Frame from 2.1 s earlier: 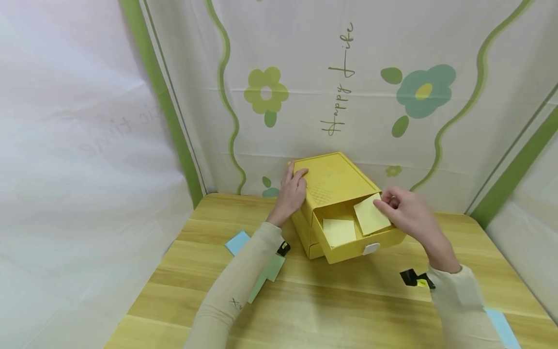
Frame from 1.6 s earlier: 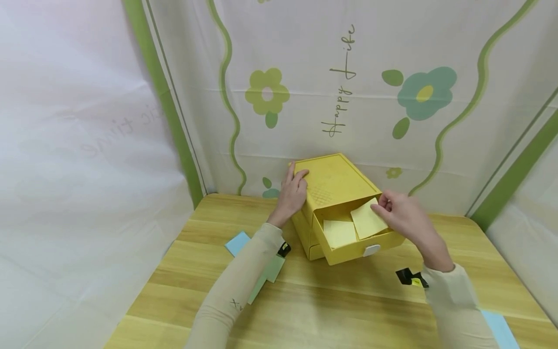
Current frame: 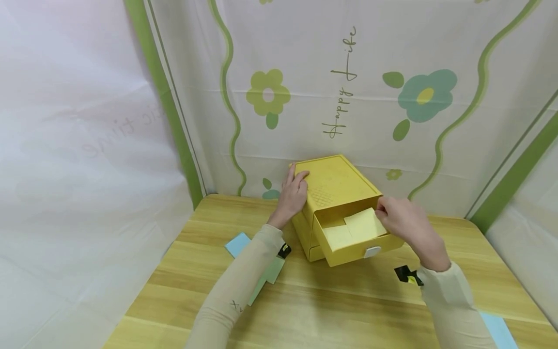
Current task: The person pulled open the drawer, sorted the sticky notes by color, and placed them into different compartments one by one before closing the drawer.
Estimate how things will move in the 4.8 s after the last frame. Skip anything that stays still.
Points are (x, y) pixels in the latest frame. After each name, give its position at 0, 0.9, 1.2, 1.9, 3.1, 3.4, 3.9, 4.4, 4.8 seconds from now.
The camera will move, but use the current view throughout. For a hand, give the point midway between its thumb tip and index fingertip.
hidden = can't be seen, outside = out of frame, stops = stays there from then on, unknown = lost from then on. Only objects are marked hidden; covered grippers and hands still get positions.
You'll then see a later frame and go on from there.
right hand: (381, 217) (383, 209) (381, 215) (388, 223) (376, 251) (376, 251) (375, 253) (373, 253) (371, 251)

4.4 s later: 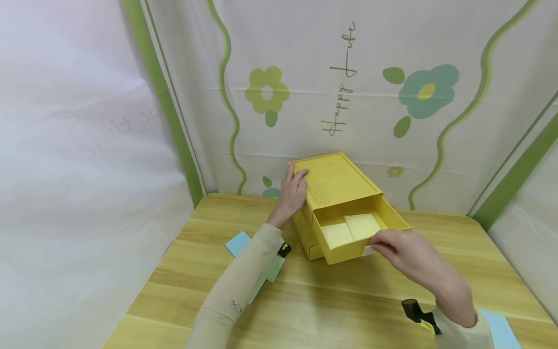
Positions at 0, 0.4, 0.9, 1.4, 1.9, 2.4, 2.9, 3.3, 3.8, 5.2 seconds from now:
yellow drawer with white handle: (359, 234) (358, 233) (357, 229) (355, 226) (354, 223) (352, 222) (351, 221) (351, 220) (350, 220) (346, 216)
right hand: (372, 252) (371, 250) (367, 243) (365, 240) (362, 233) (361, 230) (359, 226) (358, 226) (356, 225) (351, 221)

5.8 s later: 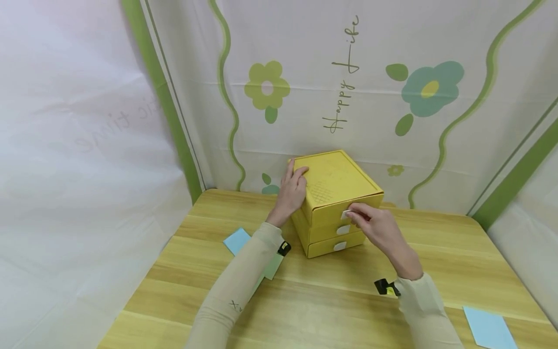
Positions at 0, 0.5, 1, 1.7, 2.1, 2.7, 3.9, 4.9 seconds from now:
right hand: (350, 216) (349, 215) (349, 213) (354, 213) (355, 217) (351, 227) (342, 232) (342, 234)

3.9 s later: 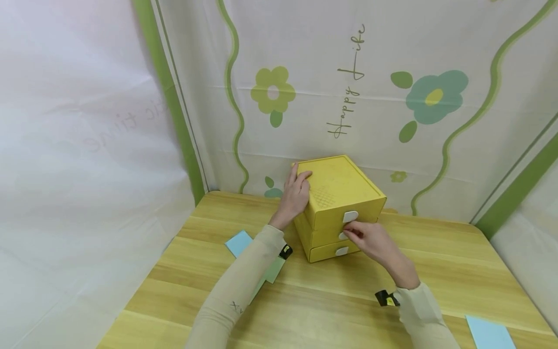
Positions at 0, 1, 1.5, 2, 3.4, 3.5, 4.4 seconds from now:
yellow drawer with white handle: (341, 235) (341, 235) (343, 237) (345, 241) (353, 247) (353, 248) (355, 253)
right hand: (345, 236) (345, 238) (346, 239) (350, 244) (362, 264) (362, 266) (368, 277)

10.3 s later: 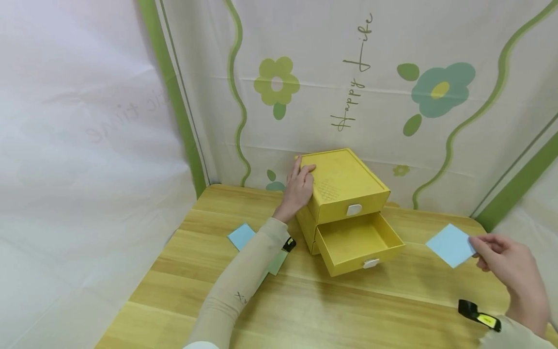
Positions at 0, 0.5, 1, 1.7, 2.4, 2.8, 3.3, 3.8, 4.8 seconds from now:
blue sticky note: (452, 245) (431, 228) (403, 222) (389, 224) (377, 228) (375, 232) (370, 233) (368, 234) (363, 240)
right hand: (476, 244) (456, 228) (423, 221) (406, 221) (392, 224) (389, 228) (387, 232) (386, 234) (394, 223)

